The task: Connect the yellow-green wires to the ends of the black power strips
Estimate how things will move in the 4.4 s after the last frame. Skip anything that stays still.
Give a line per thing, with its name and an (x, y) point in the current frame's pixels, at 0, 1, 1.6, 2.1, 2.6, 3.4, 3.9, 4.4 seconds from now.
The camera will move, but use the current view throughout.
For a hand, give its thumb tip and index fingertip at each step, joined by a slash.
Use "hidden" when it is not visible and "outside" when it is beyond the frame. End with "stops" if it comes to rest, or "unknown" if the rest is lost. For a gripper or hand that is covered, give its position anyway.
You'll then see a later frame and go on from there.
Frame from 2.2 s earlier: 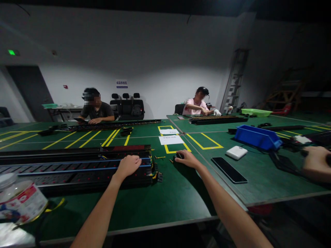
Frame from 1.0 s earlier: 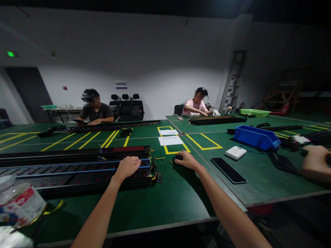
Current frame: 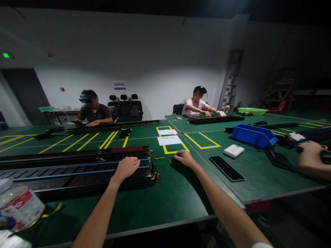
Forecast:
small brass terminal pin: (170, 161) (170, 161) (170, 161) (170, 161) (170, 161) (167, 155) (165, 151) (170, 153)
right hand: (175, 156)/(174, 157) (177, 155)/(177, 158) (175, 152)/(179, 160) (180, 146)/(178, 156) (174, 154)/(175, 158) (168, 161)/(165, 160) (166, 154)/(164, 151) (169, 152)/(172, 153)

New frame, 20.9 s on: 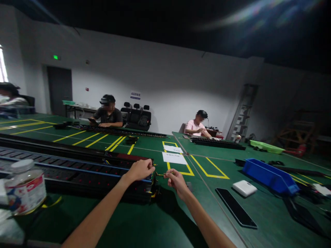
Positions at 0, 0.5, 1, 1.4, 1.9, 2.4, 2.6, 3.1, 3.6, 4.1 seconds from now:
small brass terminal pin: (165, 175) (160, 164) (155, 165) (156, 167) (156, 166) (156, 165) (156, 166) (156, 166) (155, 165) (158, 168)
yellow-green wire: (159, 174) (159, 174) (152, 169) (151, 170) (151, 169) (151, 169) (150, 169) (150, 169) stops
left hand: (152, 167)/(149, 169) (160, 163)/(159, 163) (150, 166)/(150, 165) (149, 167)/(149, 167) (150, 168)/(149, 167) (150, 168)/(149, 167) (150, 167)/(149, 167) (152, 167)/(151, 168) (154, 167)/(152, 166) (156, 167)/(150, 168)
right hand: (165, 173)/(167, 174) (160, 162)/(161, 163) (159, 170)/(154, 167) (158, 172)/(153, 169) (158, 173)/(154, 169) (159, 172)/(154, 168) (158, 173)/(154, 169) (159, 172)/(154, 168) (159, 172)/(154, 166) (163, 170)/(158, 167)

